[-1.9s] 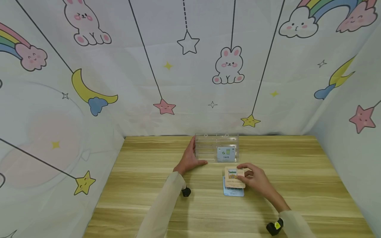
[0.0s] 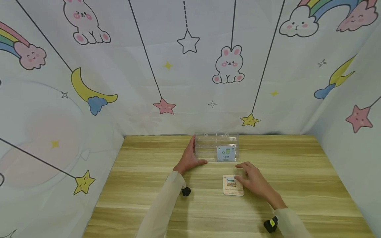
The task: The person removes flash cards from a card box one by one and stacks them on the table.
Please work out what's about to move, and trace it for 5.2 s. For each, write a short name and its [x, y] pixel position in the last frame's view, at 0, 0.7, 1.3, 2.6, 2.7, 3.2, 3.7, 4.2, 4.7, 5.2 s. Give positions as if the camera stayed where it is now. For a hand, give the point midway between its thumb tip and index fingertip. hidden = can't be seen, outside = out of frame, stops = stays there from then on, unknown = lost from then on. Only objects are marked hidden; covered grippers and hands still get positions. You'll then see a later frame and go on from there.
right hand: [231, 170] [230, 152] stops

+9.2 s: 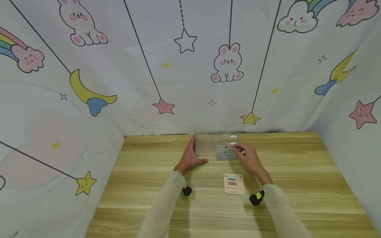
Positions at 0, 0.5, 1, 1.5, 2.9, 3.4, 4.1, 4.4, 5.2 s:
light blue tea flash card: [227, 153] [231, 152] [235, 160] [236, 172] [234, 183] stops
right hand: [228, 147] [232, 145] [234, 150] [235, 162] [232, 178] [231, 181] [231, 169] [231, 157] [230, 152]

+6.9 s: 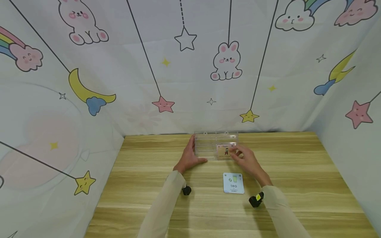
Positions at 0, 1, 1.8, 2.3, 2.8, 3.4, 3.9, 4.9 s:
peach 'play the guitar' flash card: [227, 152] [229, 150] [231, 155] [234, 170] [234, 180] stops
right hand: [226, 152] [227, 148] [229, 153] [232, 166] [232, 175] [231, 178] [231, 178] [231, 158]

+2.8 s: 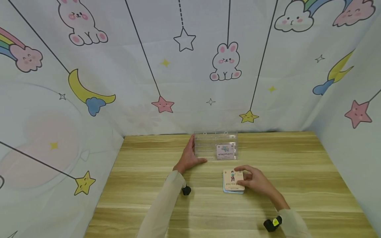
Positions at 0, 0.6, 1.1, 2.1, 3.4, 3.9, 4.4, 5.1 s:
pink elephant flash card: [226, 152] [226, 152] [226, 152] [226, 152] [226, 152] [230, 150] [233, 158] [233, 178]
right hand: [232, 175] [231, 178] [231, 179] [231, 158] [225, 152] [228, 150] [231, 155] [232, 171]

